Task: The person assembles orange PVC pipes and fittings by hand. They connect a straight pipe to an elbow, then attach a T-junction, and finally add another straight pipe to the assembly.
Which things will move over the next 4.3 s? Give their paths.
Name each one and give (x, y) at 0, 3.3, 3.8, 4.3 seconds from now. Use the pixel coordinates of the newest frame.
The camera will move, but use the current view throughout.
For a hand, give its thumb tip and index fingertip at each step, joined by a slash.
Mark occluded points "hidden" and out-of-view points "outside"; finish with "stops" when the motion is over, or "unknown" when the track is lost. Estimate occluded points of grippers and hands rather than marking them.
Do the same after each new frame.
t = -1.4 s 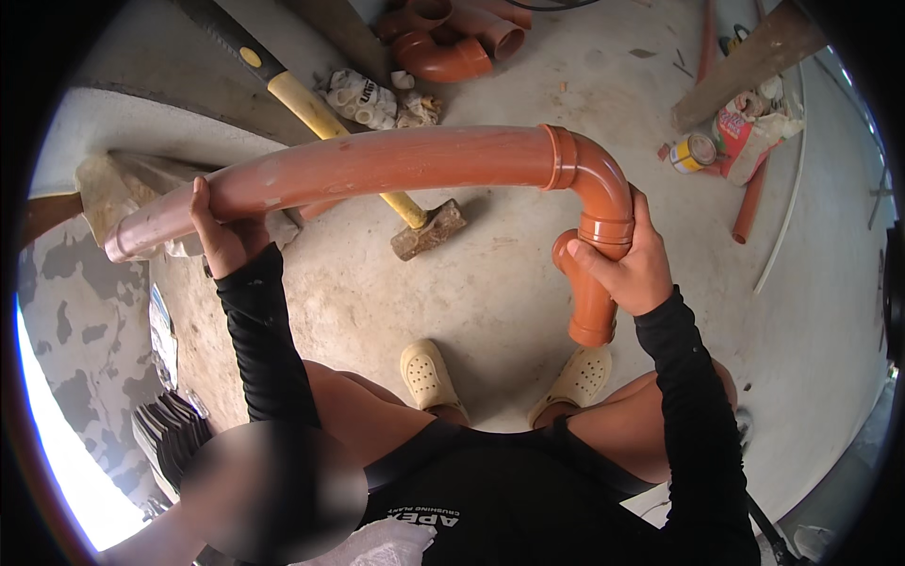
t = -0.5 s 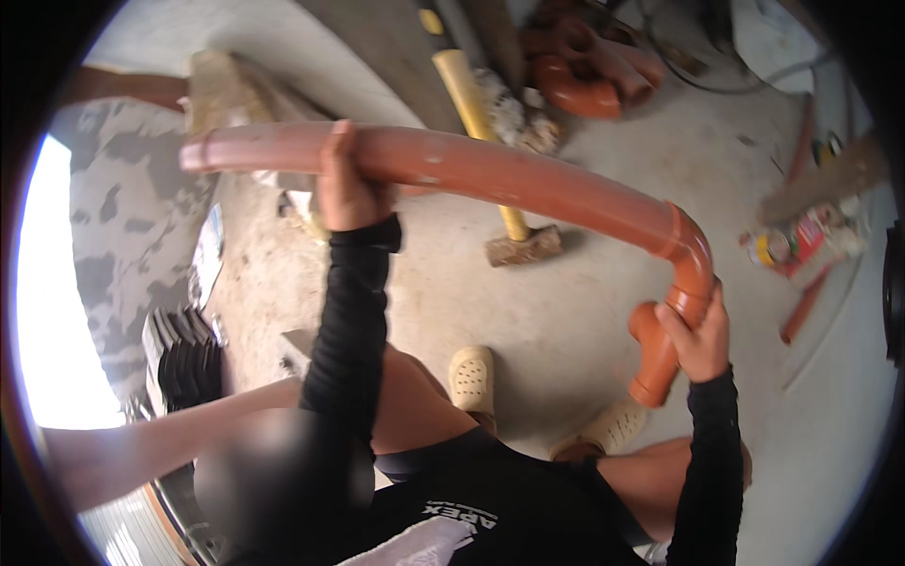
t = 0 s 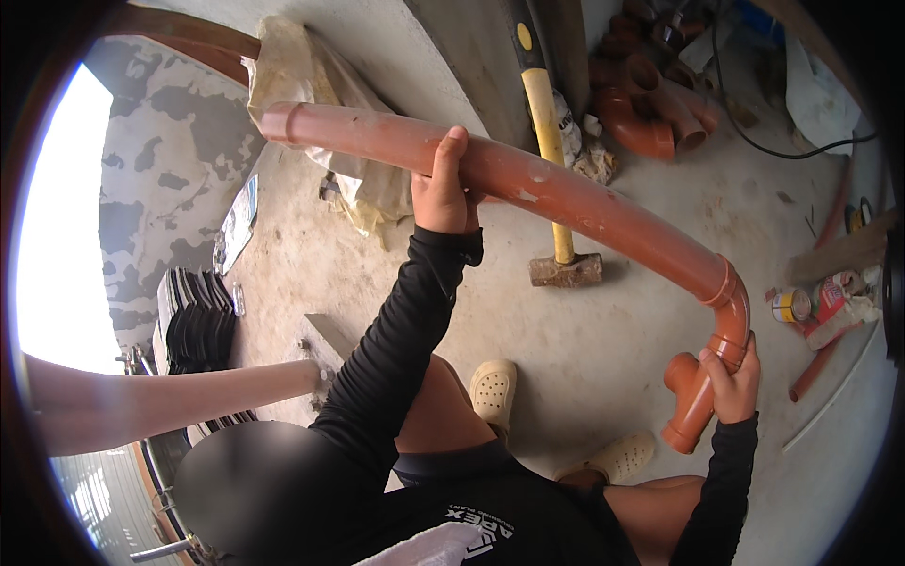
orange PVC pipe assembly with elbow and branch fitting: (580, 202) (754, 252) (766, 243) (779, 233)

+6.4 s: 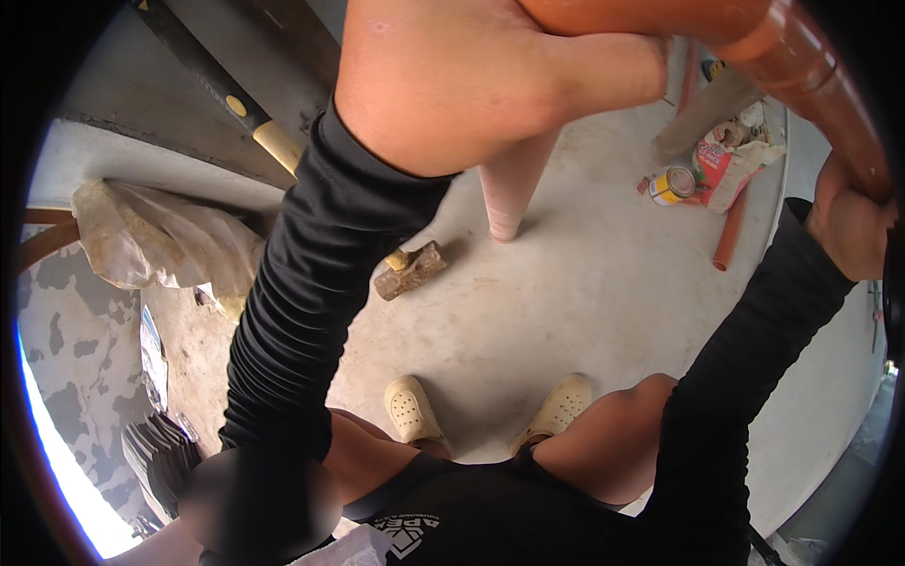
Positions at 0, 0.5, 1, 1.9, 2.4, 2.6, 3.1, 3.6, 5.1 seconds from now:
orange PVC pipe assembly with elbow and branch fitting: (518, 163) (547, 154) (520, 163) (513, 91) (525, 64) (559, 29) (549, 74) (526, 86) (576, 139)

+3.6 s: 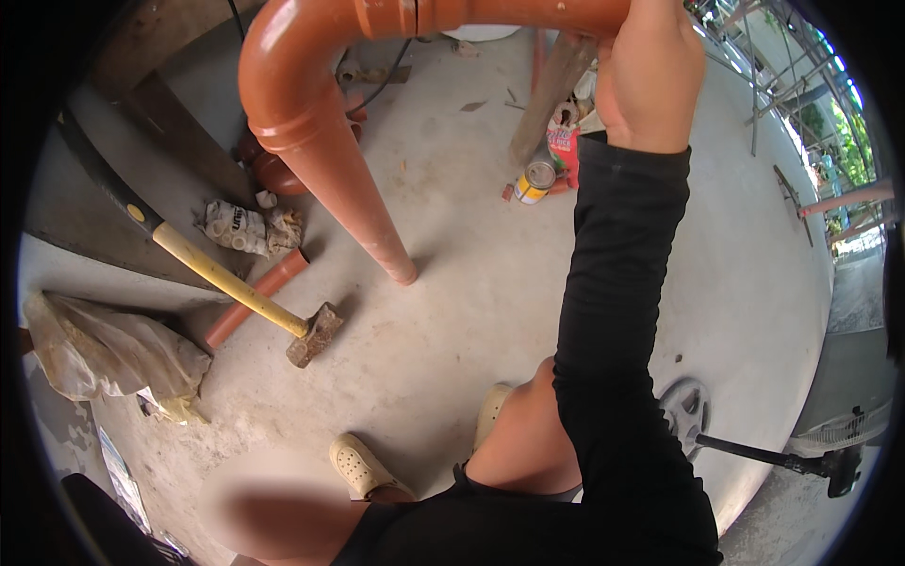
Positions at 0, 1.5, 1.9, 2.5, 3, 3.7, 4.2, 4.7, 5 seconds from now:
orange PVC pipe assembly with elbow and branch fitting: (314, 149) (352, 175) (353, 170) (337, 188) (313, 163) (317, 114) (211, 188) (184, 344) (198, 369)
right hand: outside outside outside (630, 5)/outside outside outside outside (478, 39)/(465, 43) (446, 54)/(440, 59)

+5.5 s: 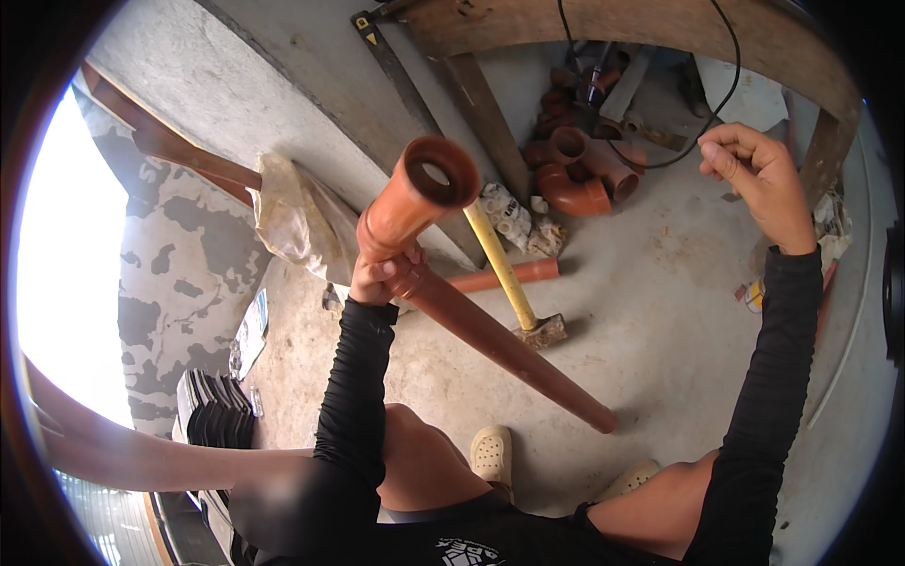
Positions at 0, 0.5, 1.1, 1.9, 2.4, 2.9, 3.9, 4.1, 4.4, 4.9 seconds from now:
orange PVC pipe assembly with elbow and branch fitting: (445, 304) (474, 267) (606, 181) (637, 181) (621, 182) (632, 181) (624, 189) (605, 194) (554, 220) (561, 124)
left hand: (388, 266)/(407, 228) (460, 207)/(456, 156) (653, 143)/(633, 74) (716, 153)/(693, 65) (701, 142)/(678, 48) (732, 148)/(704, 61) (648, 138)/(614, 76) (639, 135)/(596, 84) (576, 145)/(543, 97) (581, 154)/(556, 96)
right hand: (705, 147)/(702, 147) (723, 120)/(715, 94) (829, 122)/(768, 88) (811, 105)/(801, 111) (796, 93)/(784, 97) (809, 97)/(789, 96) (791, 81)/(775, 85) (774, 69)/(756, 75) (711, 101)/(743, 41) (678, 125)/(683, 36)

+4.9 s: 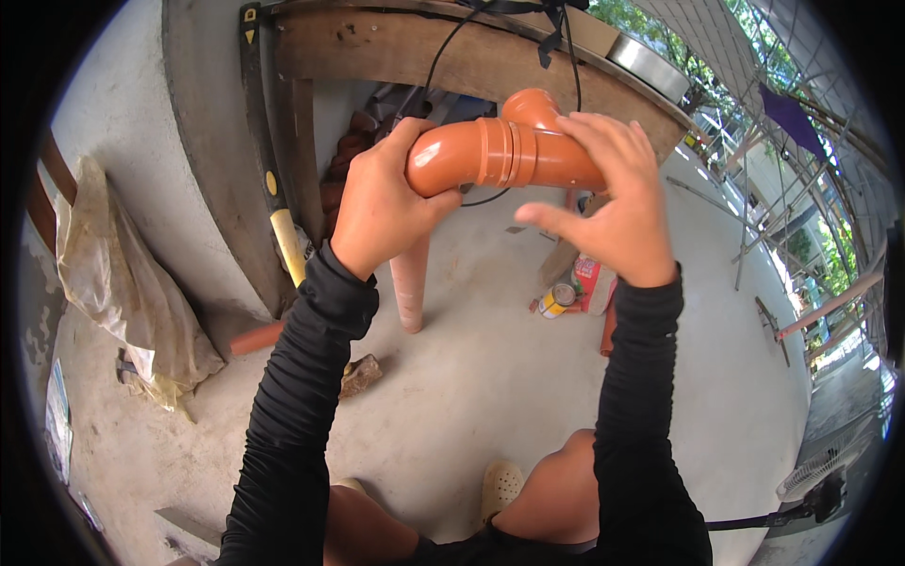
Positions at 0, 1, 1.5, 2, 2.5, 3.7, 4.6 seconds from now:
orange PVC pipe assembly with elbow and branch fitting: (445, 158) (420, 156) (426, 160) stops
left hand: (453, 187)/(442, 134) (425, 182)/(416, 132) (437, 185)/(423, 132) stops
right hand: (554, 170)/(574, 109) (519, 182)/(551, 104) (531, 174)/(538, 107) (535, 174)/(543, 107) (532, 177)/(544, 113) stops

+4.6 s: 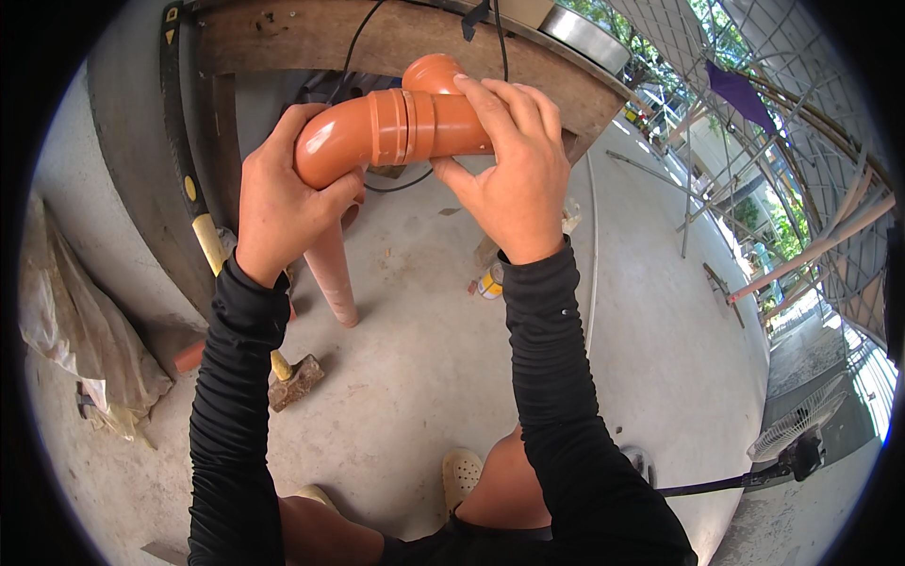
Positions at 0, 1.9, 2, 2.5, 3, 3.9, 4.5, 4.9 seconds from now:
orange PVC pipe assembly with elbow and branch fitting: (339, 141) (300, 122) (306, 136) (323, 135) (315, 136) (321, 144) stops
left hand: (351, 171)/(336, 115) (318, 124)/(303, 100) (350, 159)/(312, 112) (362, 159)/(333, 108) (356, 161)/(329, 110) (360, 178)/(335, 119) (362, 178)/(336, 124) (365, 183)/(338, 120)
right hand: (447, 157)/(463, 87) (327, 305)/(316, 275) (404, 151)/(397, 139) (443, 46)/(437, 66) (431, 43)/(431, 61) (472, 2)/(486, 2) (480, 12)/outside (479, 30)/(497, 16)

